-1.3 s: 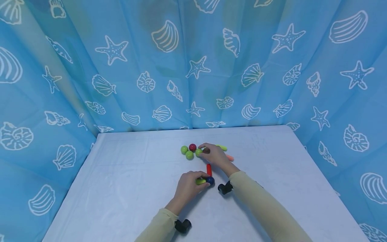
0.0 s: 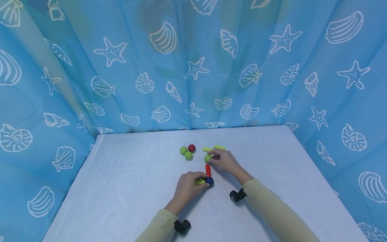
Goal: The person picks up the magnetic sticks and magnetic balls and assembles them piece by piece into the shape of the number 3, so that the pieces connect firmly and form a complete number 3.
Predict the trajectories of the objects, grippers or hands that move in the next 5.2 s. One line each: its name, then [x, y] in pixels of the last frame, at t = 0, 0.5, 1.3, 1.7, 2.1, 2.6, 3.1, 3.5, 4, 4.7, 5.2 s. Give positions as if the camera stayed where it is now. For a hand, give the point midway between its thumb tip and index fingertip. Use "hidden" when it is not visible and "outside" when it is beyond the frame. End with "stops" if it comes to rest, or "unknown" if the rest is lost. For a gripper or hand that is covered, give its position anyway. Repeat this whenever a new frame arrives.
right hand: [210, 156] [210, 158] [210, 158] [210, 159] [209, 159] [209, 158] [212, 155] [215, 150] [212, 148] [209, 150] [212, 152]

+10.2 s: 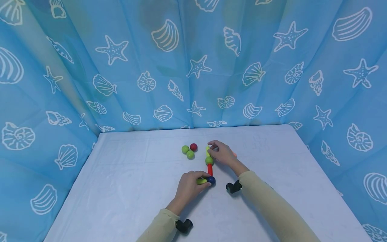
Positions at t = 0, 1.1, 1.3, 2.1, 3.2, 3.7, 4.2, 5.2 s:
red magnetic ball: [193, 147] [193, 147] [194, 147] [196, 147] [205, 141] [209, 141] [206, 144] [207, 144]
right hand: [210, 146] [199, 144] [197, 145] [198, 146] [208, 140] [211, 140] stops

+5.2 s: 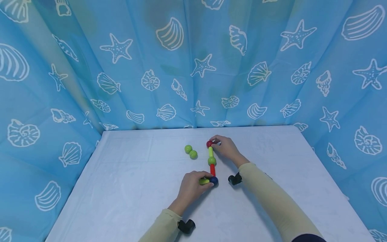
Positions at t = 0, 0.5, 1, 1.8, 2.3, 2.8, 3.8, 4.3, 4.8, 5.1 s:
right hand: [213, 142] [214, 143] [218, 143] [229, 148] [230, 150] [230, 152] [235, 156] stops

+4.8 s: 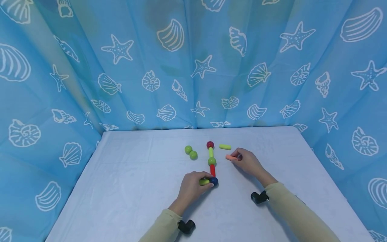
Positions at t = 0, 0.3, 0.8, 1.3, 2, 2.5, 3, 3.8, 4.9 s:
salmon-pink magnetic stick: [232, 158] [231, 157] [226, 154] [217, 147] [206, 142] [202, 144] stops
right hand: [233, 157] [232, 157] [228, 153] [219, 147] [207, 142] stops

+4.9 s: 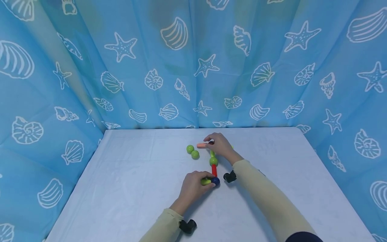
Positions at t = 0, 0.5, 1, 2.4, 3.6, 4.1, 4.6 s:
left hand: [217, 178] [217, 179] [217, 178] [212, 172] [187, 153] [189, 148] [193, 147]

